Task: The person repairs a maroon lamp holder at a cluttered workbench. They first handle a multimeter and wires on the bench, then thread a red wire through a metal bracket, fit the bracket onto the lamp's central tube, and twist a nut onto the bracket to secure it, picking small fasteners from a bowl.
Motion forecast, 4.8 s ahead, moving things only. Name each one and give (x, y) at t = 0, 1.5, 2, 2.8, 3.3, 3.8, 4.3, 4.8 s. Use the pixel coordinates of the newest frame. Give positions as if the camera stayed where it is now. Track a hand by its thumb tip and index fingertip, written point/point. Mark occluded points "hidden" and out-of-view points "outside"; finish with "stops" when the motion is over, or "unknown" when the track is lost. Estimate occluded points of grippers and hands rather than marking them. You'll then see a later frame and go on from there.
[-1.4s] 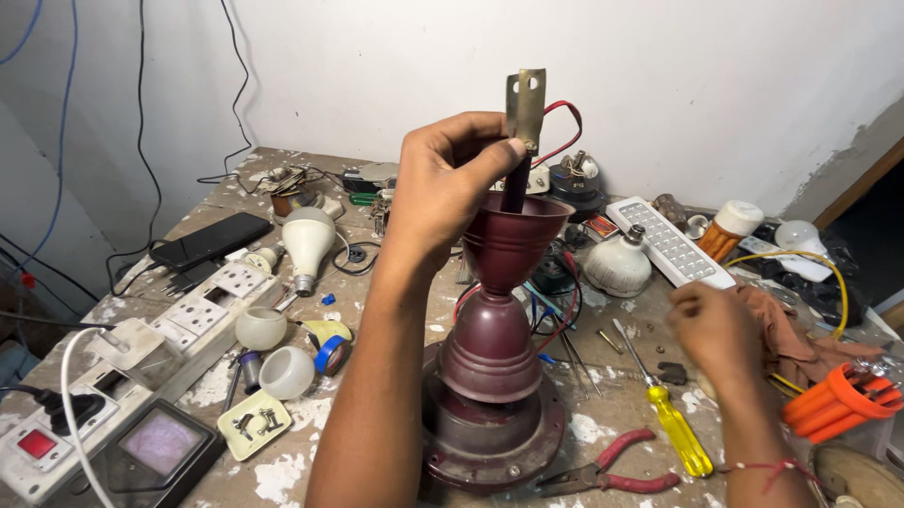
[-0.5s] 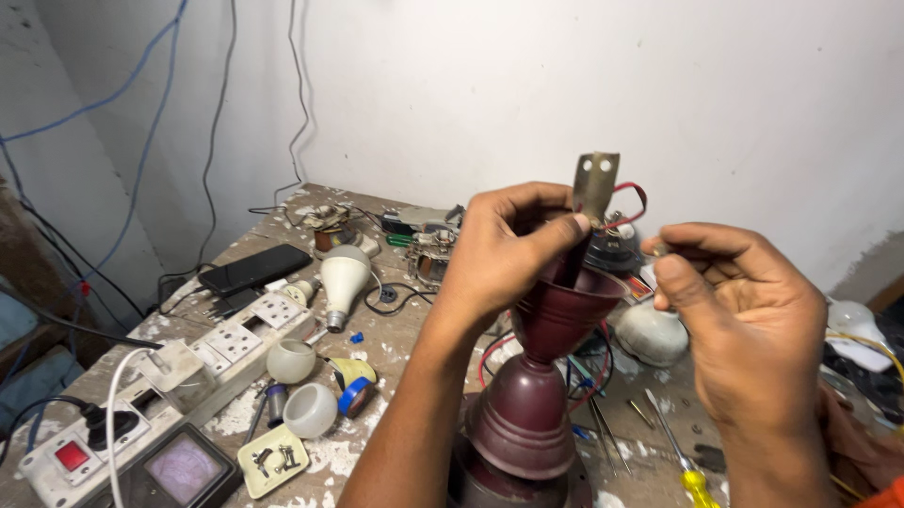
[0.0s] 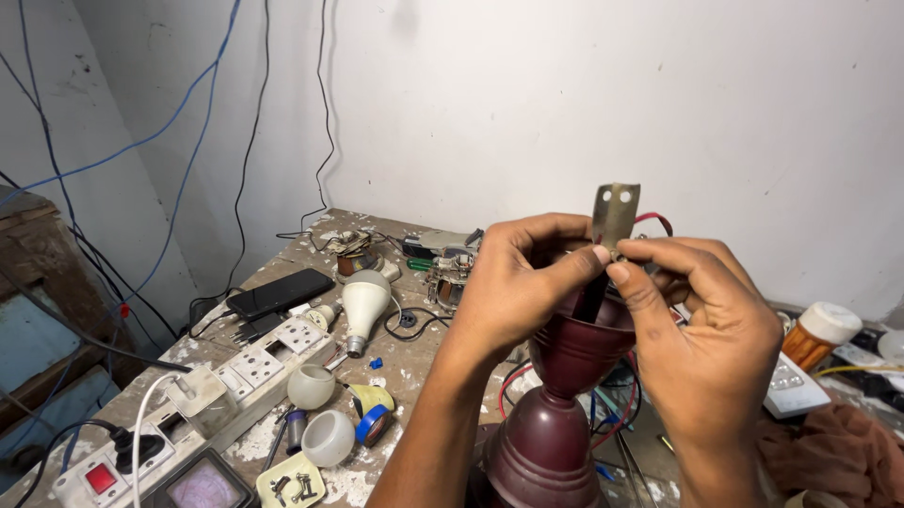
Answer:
maroon lamp holder: (551, 416) (573, 433) (568, 433) (571, 435) (569, 437) (572, 445) (611, 465) (619, 473)
two-pronged metal bracket: (614, 219) (616, 219) (633, 224) (639, 223) (637, 221) (648, 234) (669, 244) (699, 253)
small metal nut: (616, 255) (635, 264) (646, 274) (646, 272) (641, 267) (654, 280) (677, 283) (708, 293)
left hand: (605, 253)/(606, 231) (599, 261)/(606, 239) (618, 264)/(624, 244) (621, 266)/(630, 245) (619, 261)/(625, 243) (629, 273)/(631, 253) (662, 288)/(647, 258) (676, 298)/(669, 267)
right hand: (613, 265)/(625, 240) (626, 272)/(652, 257) (637, 293)/(662, 263) (645, 291)/(658, 257) (638, 278)/(650, 266) (656, 296)/(663, 285) (688, 302)/(692, 277) (714, 303)/(716, 290)

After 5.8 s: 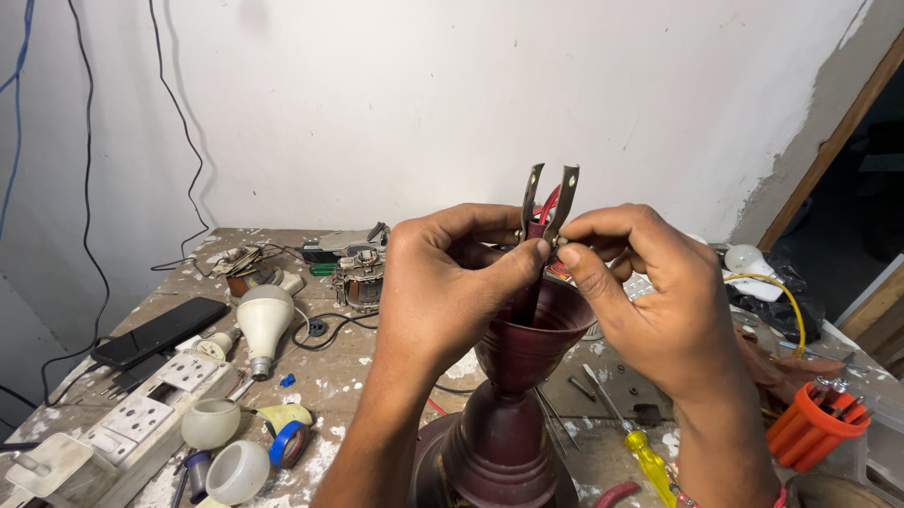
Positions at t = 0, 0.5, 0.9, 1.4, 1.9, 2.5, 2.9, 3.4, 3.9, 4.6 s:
maroon lamp holder: (506, 412) (507, 412) (508, 416) (512, 415) (515, 417) (514, 418) (510, 417) (477, 437) (460, 451) (463, 454)
two-pronged metal bracket: (549, 205) (550, 204) (533, 201) (519, 202) (526, 203) (533, 204) (550, 205) (536, 233) (540, 237) (534, 230)
small metal nut: (559, 244) (567, 246) (546, 242) (547, 245) (551, 247) (555, 248) (556, 245) (545, 274) hidden hidden
left hand: (536, 248)/(528, 225) (539, 249)/(529, 225) (522, 245)/(517, 220) (508, 245)/(502, 218) (513, 250)/(507, 222) (522, 252)/(516, 222) (532, 250)/(526, 224) (508, 274)/(513, 239) (509, 285)/(518, 244) (515, 285)/(527, 229)
right hand: (562, 249)/(576, 231) (575, 257)/(579, 229) (546, 261)/(567, 240) (534, 261)/(559, 234) (540, 245)/(564, 239) (566, 254)/(570, 238) (568, 253)/(578, 239) (547, 288)/(563, 261) (553, 276)/(568, 280) (541, 277)/(563, 244)

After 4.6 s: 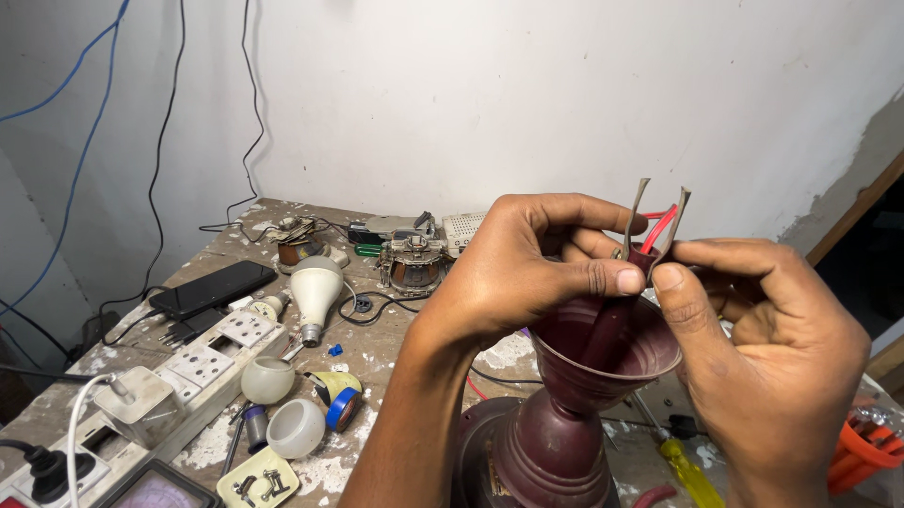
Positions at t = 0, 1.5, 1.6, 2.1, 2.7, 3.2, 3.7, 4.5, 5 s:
maroon lamp holder: (562, 426) (559, 447) (560, 444) (558, 443) (565, 447) (560, 438) (563, 446) stops
two-pronged metal bracket: (654, 227) (656, 245) (645, 239) (611, 232) (634, 240) (641, 234) (660, 243) (663, 243) (674, 252)
small metal nut: hidden (657, 303) (662, 290) hidden hidden (654, 278) (666, 288) hidden hidden
left hand: (635, 275)/(639, 227) (643, 289)/(652, 265) (636, 284)/(645, 263) (606, 275)/(613, 261) (615, 284)/(621, 240) (600, 258)/(615, 239) (612, 258)/(630, 246) (615, 260)/(632, 250) (626, 265)/(643, 251)
right hand: (664, 270)/(686, 242) (666, 322)/(690, 287) (660, 314)/(686, 282) (636, 283)/(655, 278) (656, 303)/(676, 276) (657, 293)/(669, 274) (669, 301)/(676, 294) (667, 283)/(685, 291) (679, 292)/(687, 319)

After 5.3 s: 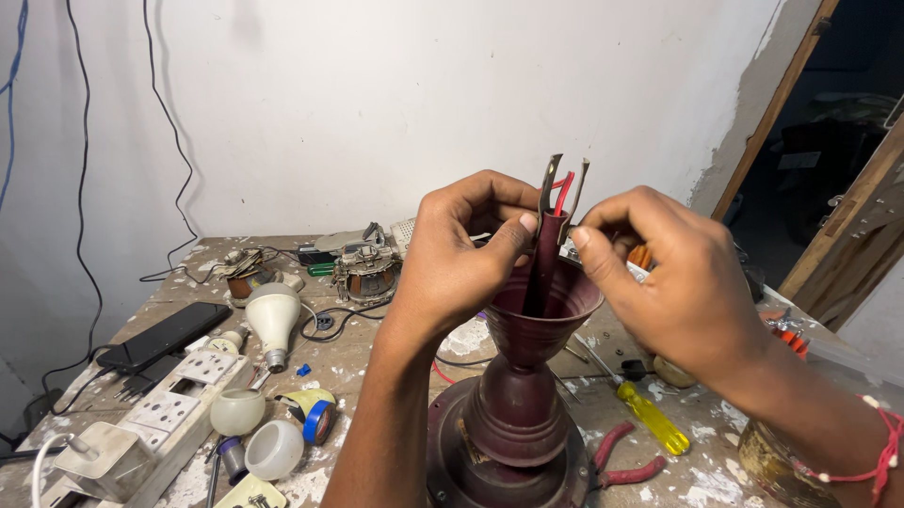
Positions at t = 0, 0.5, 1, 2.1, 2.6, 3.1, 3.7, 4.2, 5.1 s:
maroon lamp holder: (518, 385) (518, 385) (513, 384) (496, 397) (513, 389) (523, 386) (514, 391) (500, 389) (501, 394)
two-pronged metal bracket: (562, 196) (565, 202) (558, 200) (541, 196) (566, 205) (569, 205) (567, 205) (547, 204) (553, 206)
left hand: (529, 220)/(539, 209) (531, 223)/(542, 210) (526, 223)/(533, 213) (521, 219)/(520, 211) (537, 230)/(537, 223) (538, 229)/(538, 220) (540, 233)/(533, 229) (527, 229)/(518, 231) (534, 234)/(525, 234)
right hand: (582, 240)/(595, 230) (571, 247)/(595, 234) (564, 248)/(588, 230) (566, 237)/(586, 234) (582, 256)/(597, 235) (582, 251)/(597, 232) (582, 239)/(594, 242) (585, 235)/(599, 242) (587, 243)/(599, 247)

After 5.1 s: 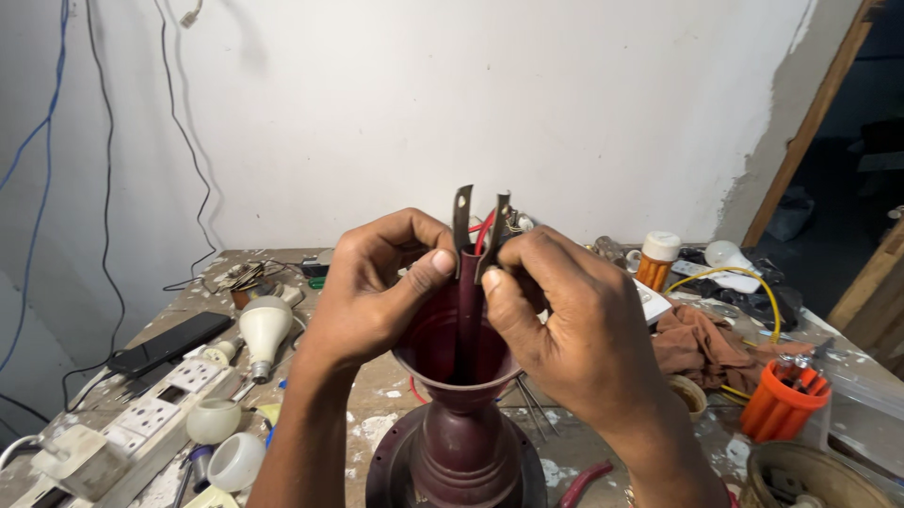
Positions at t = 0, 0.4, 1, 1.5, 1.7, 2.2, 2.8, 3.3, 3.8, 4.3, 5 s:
two-pronged metal bracket: (480, 230) (476, 231) (476, 234) (470, 231) (466, 236) (441, 245) (434, 245) stops
small metal nut: hidden (491, 267) hidden hidden hidden hidden hidden (460, 280) stops
long brass-coloured bolt: hidden hidden hidden hidden hidden hidden (584, 416) (590, 388) (593, 372) (595, 361) (608, 379)
left hand: (453, 261)/(450, 260) (446, 257)/(456, 241) (455, 257)/(467, 247) (447, 258)/(460, 241) (439, 259)/(454, 240) (416, 251)/(439, 224) (282, 186)/(273, 180) (742, 447)/(737, 390) (560, 365)/(539, 350) (577, 374)/(556, 357) (595, 382)/(586, 375)
right hand: (490, 274)/(508, 278) (488, 281)/(501, 260) (473, 274)/(488, 249) (467, 276)/(483, 248) (474, 268)/(480, 254) (507, 261)/(500, 249) (602, 281)/(604, 262) (716, 392)/(701, 351) (575, 398)/(578, 388) (609, 383)/(617, 381) (624, 368)/(621, 360)

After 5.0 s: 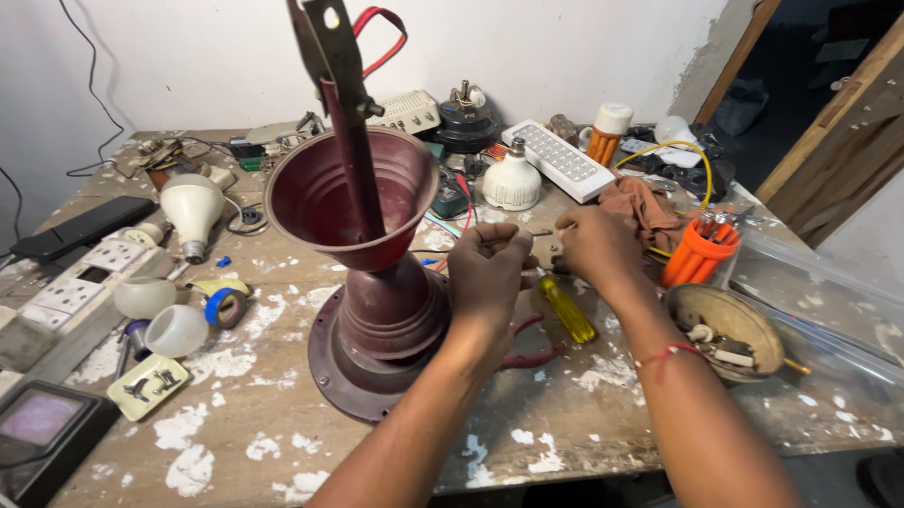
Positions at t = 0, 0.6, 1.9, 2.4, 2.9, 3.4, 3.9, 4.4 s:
long brass-coloured bolt: (538, 234) (544, 231) (126, 60) (209, 66) (241, 105) (227, 94) (210, 7) (259, 19)
small metal nut: hidden hidden (482, 150) (488, 150) (504, 168) outside (323, 21) (317, 30)
left hand: (525, 235)/(518, 231) (529, 229)/(524, 230) (63, 86)/(22, 49) (183, 78)/(179, 69) (212, 121)/(215, 117) (195, 116)/(211, 117) (157, 21)/(179, 25) (213, 16)/(226, 13)
right hand: (558, 230)/(557, 224) (550, 227)/(556, 225) (489, 151)/(497, 142) (497, 150)/(507, 131) (501, 177)/(510, 164) (409, 5)/outside (310, 48)/(331, 1) (312, 62)/(327, 19)

